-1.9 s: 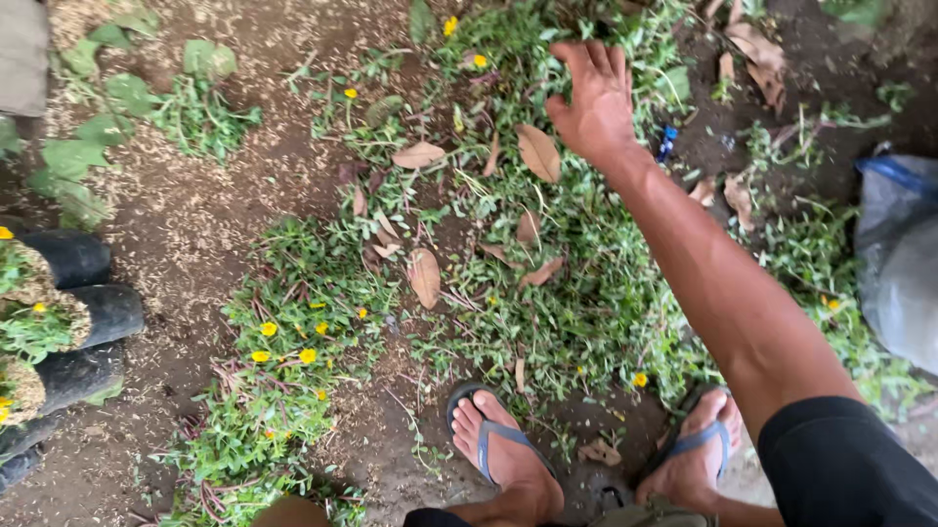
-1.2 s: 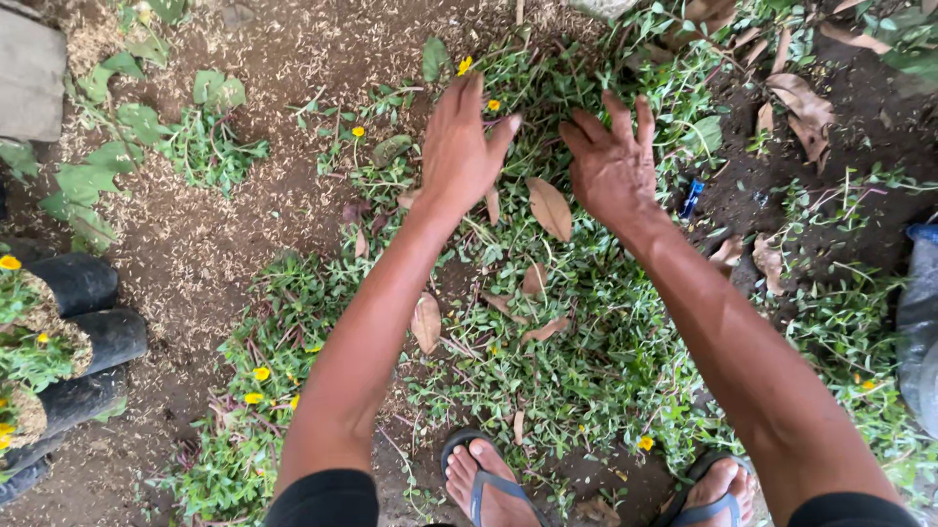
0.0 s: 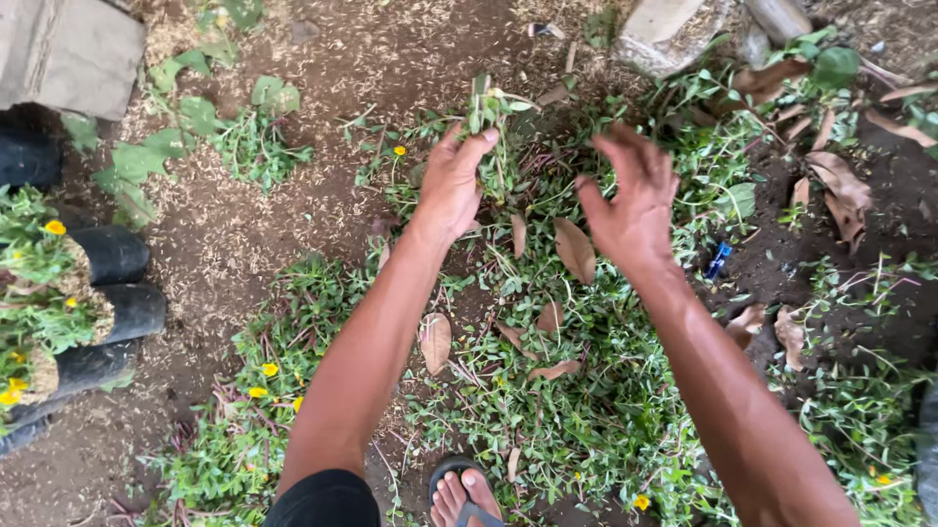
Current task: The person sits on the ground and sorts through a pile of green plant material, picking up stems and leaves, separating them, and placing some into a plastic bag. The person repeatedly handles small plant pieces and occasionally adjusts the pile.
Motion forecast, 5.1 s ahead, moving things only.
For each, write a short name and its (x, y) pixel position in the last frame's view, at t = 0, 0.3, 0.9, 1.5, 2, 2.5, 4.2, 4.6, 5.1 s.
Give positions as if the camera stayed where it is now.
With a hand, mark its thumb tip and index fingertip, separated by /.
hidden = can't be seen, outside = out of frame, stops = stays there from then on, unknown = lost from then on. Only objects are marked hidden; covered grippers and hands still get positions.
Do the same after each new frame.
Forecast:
bunch of green cuttings with yellow flowers: (491, 120) (399, 93) (349, 40) (364, 67) stops
bunch of green cuttings with purple stems: hidden hidden hidden hidden hidden outside outside (452, 8) (452, 8)
left hand: (491, 137)/(492, 119) (412, 113)/(397, 97) (361, 53)/(322, 33) (413, 81)/(364, 51) (386, 68)/(375, 50) unknown
right hand: (587, 182)/(597, 145) (629, 105)/(694, 33) (619, 103)/(680, 48) (685, 61)/(712, 39) (752, 39)/(777, 32) (782, 42)/(801, 36) (813, 62)/(840, 54) (804, 61)/(839, 52) (793, 83)/(841, 70)

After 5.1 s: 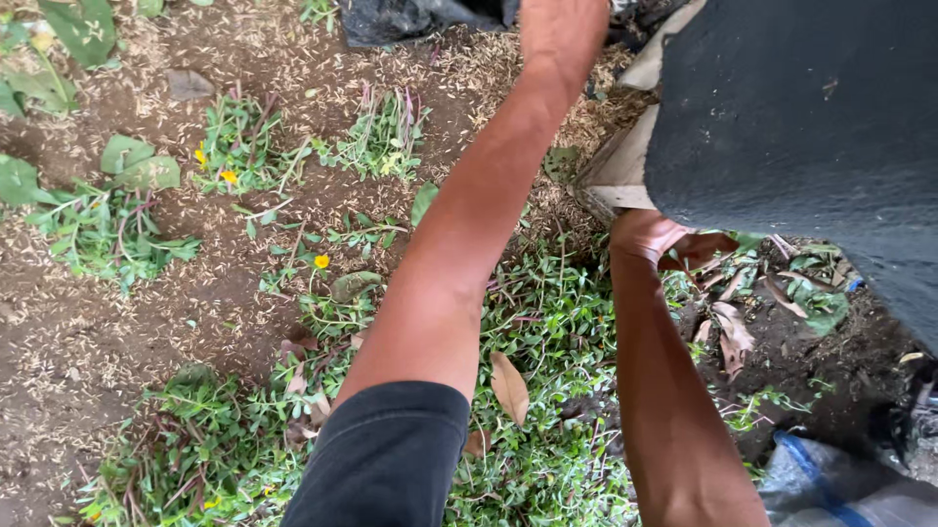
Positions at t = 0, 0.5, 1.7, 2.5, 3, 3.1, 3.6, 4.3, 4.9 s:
large dry brown leaf: (509, 386) (509, 386) (509, 386) (509, 386) (728, 371) (777, 388) (737, 383) stops
right hand: (674, 181)/(710, 178) (676, 177)/(713, 173) (681, 141)/(716, 141) (572, 301)/(582, 298) (722, 385)/(724, 379) (773, 395)/(784, 389) (549, 470)/(552, 454) (593, 456)/(617, 435) (600, 271)/(699, 242)

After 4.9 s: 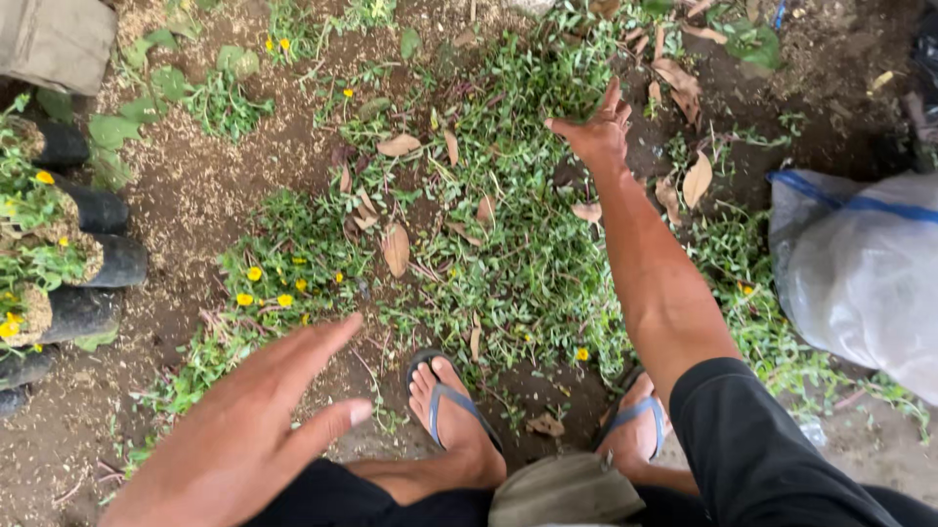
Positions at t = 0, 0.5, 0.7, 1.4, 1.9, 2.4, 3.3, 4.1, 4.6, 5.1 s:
clump of green cuttings: (579, 81) (544, 171) (535, 283) (541, 297) (541, 297) (541, 297) hidden hidden hidden hidden
clump of stems and dry leaves: (623, 37) (623, 37) (623, 37) (619, 61) (630, 75) (629, 90) outside hidden hidden hidden
leafy cutting with pink stem: hidden hidden hidden hidden hidden hidden hidden (739, 383) (617, 288) (460, 293)
left hand: (359, 406)/(351, 314) (362, 393)/(361, 308) (363, 394)/(360, 309) (388, 400)/(384, 312) (436, 404)/(432, 310) (411, 399)/(406, 312) (421, 458)/(427, 355) (444, 479)/(449, 380) (527, 395)/(524, 362) (430, 296)/(445, 289)
right hand: (552, 124)/(625, 81) (544, 217)/(558, 186) (555, 275)/(542, 238) (606, 120)/(604, 124) (600, 183)/(611, 164) (608, 120)/(606, 112) outside (711, 349)/(721, 351) (635, 308)/(633, 304) (591, 350)/(622, 322)

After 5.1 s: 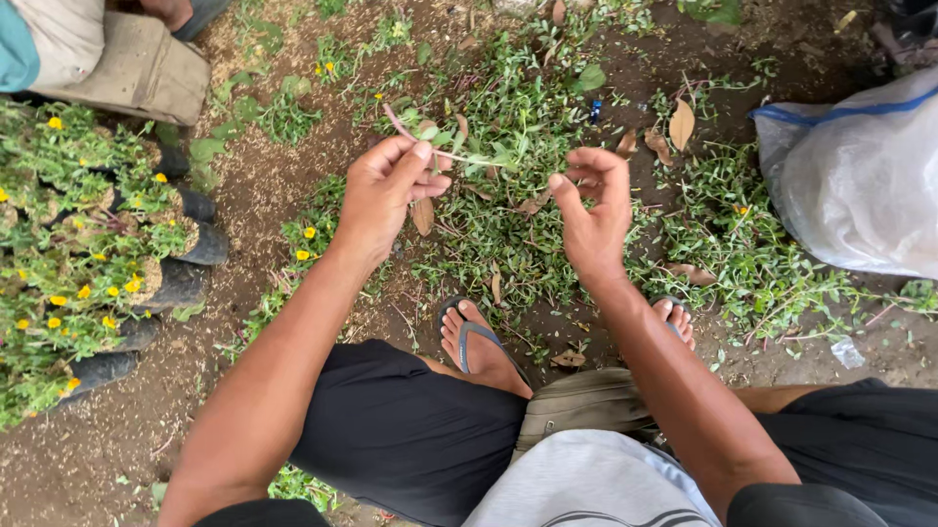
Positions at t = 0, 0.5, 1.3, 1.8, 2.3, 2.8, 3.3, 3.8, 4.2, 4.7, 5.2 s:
leafy cutting with pink stem: (447, 149) (458, 159) (492, 169) (493, 192) (482, 200) (453, 194) (503, 188) (484, 202) (484, 203) (472, 186) (474, 176)
small green sprig: hidden hidden hidden hidden hidden (775, 301) (649, 166) (495, 223) (505, 212) hidden hidden
left hand: (425, 147)/(438, 152) (449, 162)/(459, 165) (487, 198)/(483, 198) (502, 217)/(489, 196) (480, 202)/(495, 200) (477, 200)/(469, 182) (526, 195)/(523, 172) (501, 207)/(506, 219) (504, 207)/(496, 219) (495, 192)/(492, 191) (489, 182)/(482, 166)
right hand: (545, 177)/(564, 154) (493, 184)/(494, 175) (519, 154)/(509, 149) (513, 175)/(516, 165) (525, 185)/(525, 173) (762, 313)/(772, 323) (680, 195)/(677, 188) (513, 209)/(506, 178) (524, 207)/(519, 199) (533, 182)/(532, 168) (492, 245)/(470, 224)

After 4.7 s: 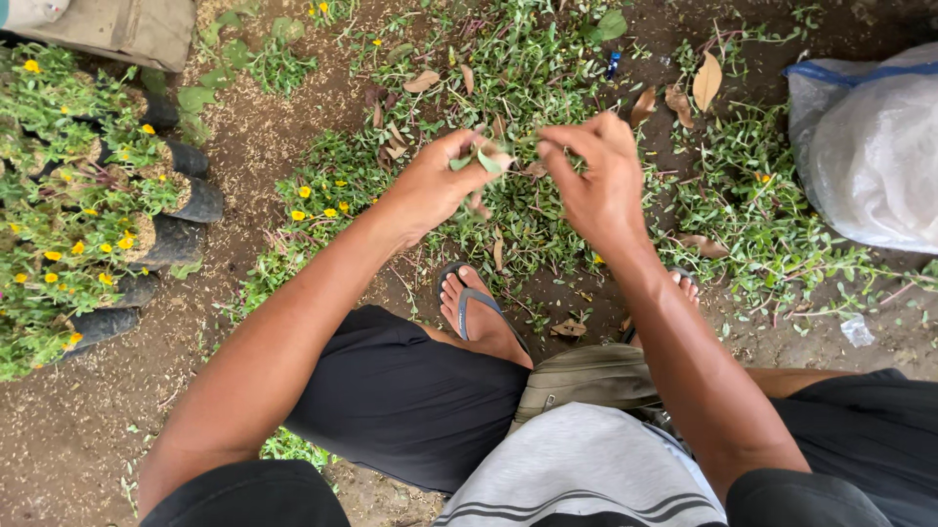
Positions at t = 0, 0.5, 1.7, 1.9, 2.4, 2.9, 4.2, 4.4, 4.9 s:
leafy cutting with pink stem: (478, 158) (481, 148) (507, 156) (489, 153) (508, 191) (495, 187) (485, 142) (473, 132) (477, 132)
thin leafy stem: hidden hidden (646, 172) (579, 194) (531, 192) (525, 180) (519, 183) (506, 173) (506, 172)
left hand: (503, 165)/(500, 164) (496, 154)/(489, 136) (529, 169)/(527, 164) (517, 166)/(514, 162) (526, 208)/(522, 213) (514, 199)/(509, 201) (514, 153)/(512, 145) (507, 141)/(504, 138) (511, 138)/(508, 140)
right hand: (545, 153)/(543, 139) (500, 223)/(476, 201) (665, 201)/(674, 192) (609, 200)/(605, 187) (540, 201)/(536, 183) (525, 181)/(520, 187) (524, 177)/(525, 173) (526, 171)/(532, 158) (519, 163)/(518, 160)

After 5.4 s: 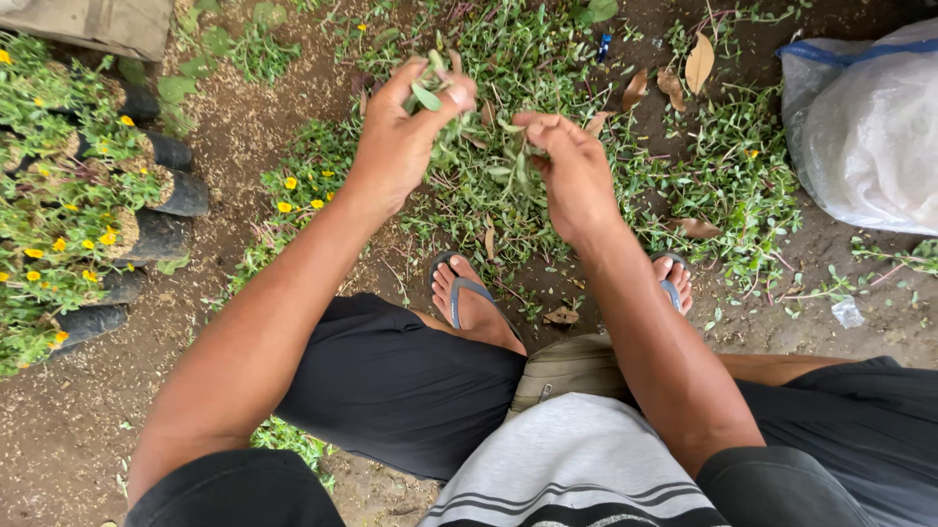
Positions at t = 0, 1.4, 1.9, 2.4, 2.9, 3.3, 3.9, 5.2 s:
leafy cutting with pink stem: (431, 91) (489, 146) (496, 144) (491, 155) (497, 164) (502, 172) (515, 170) (523, 176)
slender green sprig: hidden (756, 188) (561, 179) (523, 172) (525, 187) (531, 161) hidden hidden
left hand: (469, 95)/(473, 90) (516, 172)/(517, 161) (528, 154)/(529, 140) (514, 185)/(515, 179) (513, 193)/(514, 186) (519, 194)/(508, 171) (544, 195)/(531, 183) (531, 205)/(539, 195)
right hand: (534, 130)/(519, 122) (744, 211)/(752, 210) (611, 176)/(602, 165) (560, 174)/(549, 155) (555, 188)/(545, 177) (550, 148)/(543, 146) (607, 121)/(536, 104) (595, 188)/(575, 179)

